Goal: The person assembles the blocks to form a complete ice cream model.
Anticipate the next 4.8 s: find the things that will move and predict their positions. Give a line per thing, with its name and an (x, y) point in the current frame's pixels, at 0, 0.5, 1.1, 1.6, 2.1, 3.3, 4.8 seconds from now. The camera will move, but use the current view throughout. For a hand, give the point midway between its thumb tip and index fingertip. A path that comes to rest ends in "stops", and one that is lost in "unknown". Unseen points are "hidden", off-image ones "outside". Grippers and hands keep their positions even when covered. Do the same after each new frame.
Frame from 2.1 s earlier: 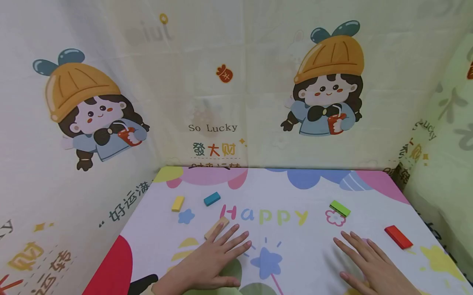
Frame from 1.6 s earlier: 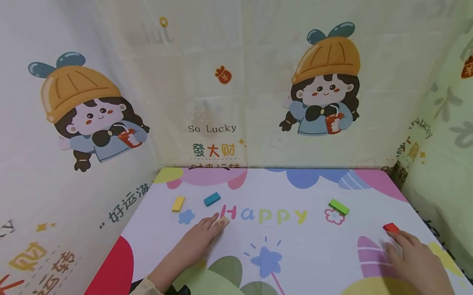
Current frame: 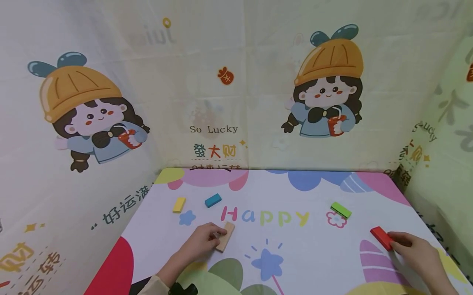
plain wooden block: (225, 237) (235, 243) (252, 251) (263, 255) (272, 260) (278, 265) (278, 266)
red block: (382, 238) (371, 239) (354, 236) (341, 232) (329, 229) (288, 225) (284, 225)
left hand: (222, 240) (233, 248) (251, 258) (262, 263) (272, 269) (279, 273) (272, 226)
right hand: (393, 242) (381, 242) (364, 238) (351, 233) (338, 231) (296, 226) (306, 228)

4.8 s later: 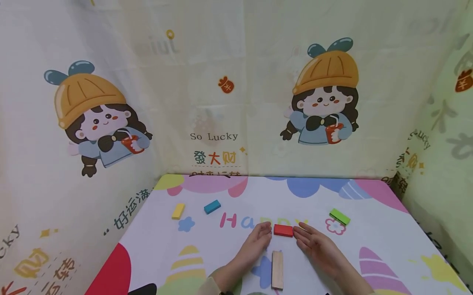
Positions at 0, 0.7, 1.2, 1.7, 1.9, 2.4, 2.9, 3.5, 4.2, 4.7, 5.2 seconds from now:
red block: (284, 230) (278, 236) (279, 241) (279, 245) stops
left hand: (272, 231) (269, 240) (271, 248) (272, 254) (272, 256) (274, 259) (280, 262) (285, 282) stops
right hand: (305, 233) (297, 241) (298, 248) (297, 255) (297, 257) (298, 258) (300, 255) (321, 240) (354, 223) (347, 223) (348, 224)

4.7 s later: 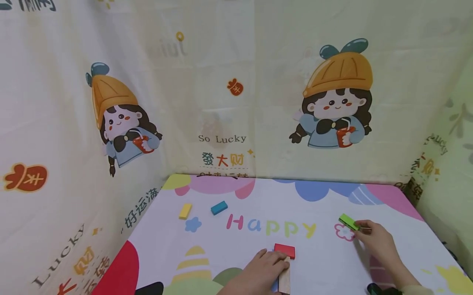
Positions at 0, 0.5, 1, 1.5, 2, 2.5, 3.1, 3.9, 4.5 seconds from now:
green block: (350, 222) (349, 222) (345, 223) (336, 223) (327, 222) (317, 221) (306, 223) (291, 226) (289, 228)
right hand: (358, 229) (359, 230) (355, 231) (347, 231) (338, 230) (328, 229) (316, 230) (299, 232) (298, 232)

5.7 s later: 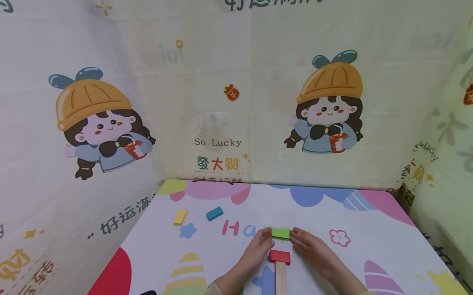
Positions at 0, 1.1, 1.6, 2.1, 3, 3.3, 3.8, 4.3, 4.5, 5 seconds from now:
green block: (281, 234) (280, 244) stops
left hand: (273, 236) (274, 249) (274, 253) (275, 255) (262, 247) (252, 237) (233, 225) (218, 224) stops
right hand: (296, 233) (296, 244) (295, 247) (295, 248) (284, 260) (279, 275) (282, 280) (281, 283) stops

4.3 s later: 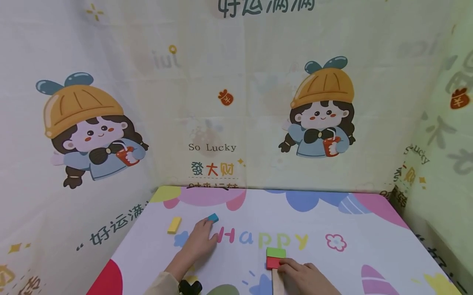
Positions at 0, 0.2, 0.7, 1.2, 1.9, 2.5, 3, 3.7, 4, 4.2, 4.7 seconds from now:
blue block: (211, 220) (211, 220) (211, 219) (220, 220) (238, 224) (253, 227) (261, 230) (266, 235) (268, 235) (272, 238) (274, 239)
left hand: (213, 231) (212, 231) (213, 233) (221, 235) (238, 239) (253, 242) (258, 243) (262, 248) (264, 249) (269, 252) (264, 243)
right hand: (279, 290) (279, 291) (279, 291) (280, 292) (280, 291) (280, 291) (281, 291) (280, 291) (280, 291) (280, 291) (280, 267)

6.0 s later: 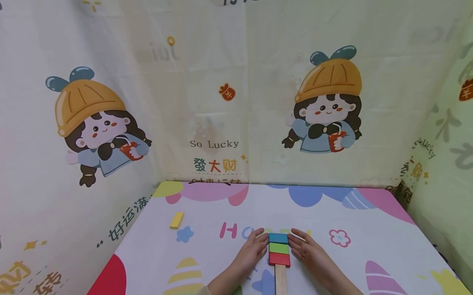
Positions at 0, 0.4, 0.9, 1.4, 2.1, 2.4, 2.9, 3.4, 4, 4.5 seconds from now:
yellow block: (177, 220) (177, 220) (177, 220) (177, 220) (177, 220) (179, 220) (179, 221) (182, 219) (200, 216) (221, 216)
left hand: (265, 236) (266, 241) (266, 242) (265, 244) (199, 223) (179, 225) (177, 229) (180, 227) (198, 224) (217, 224)
right hand: (295, 240) (295, 244) (294, 248) (288, 250) (283, 284) stops

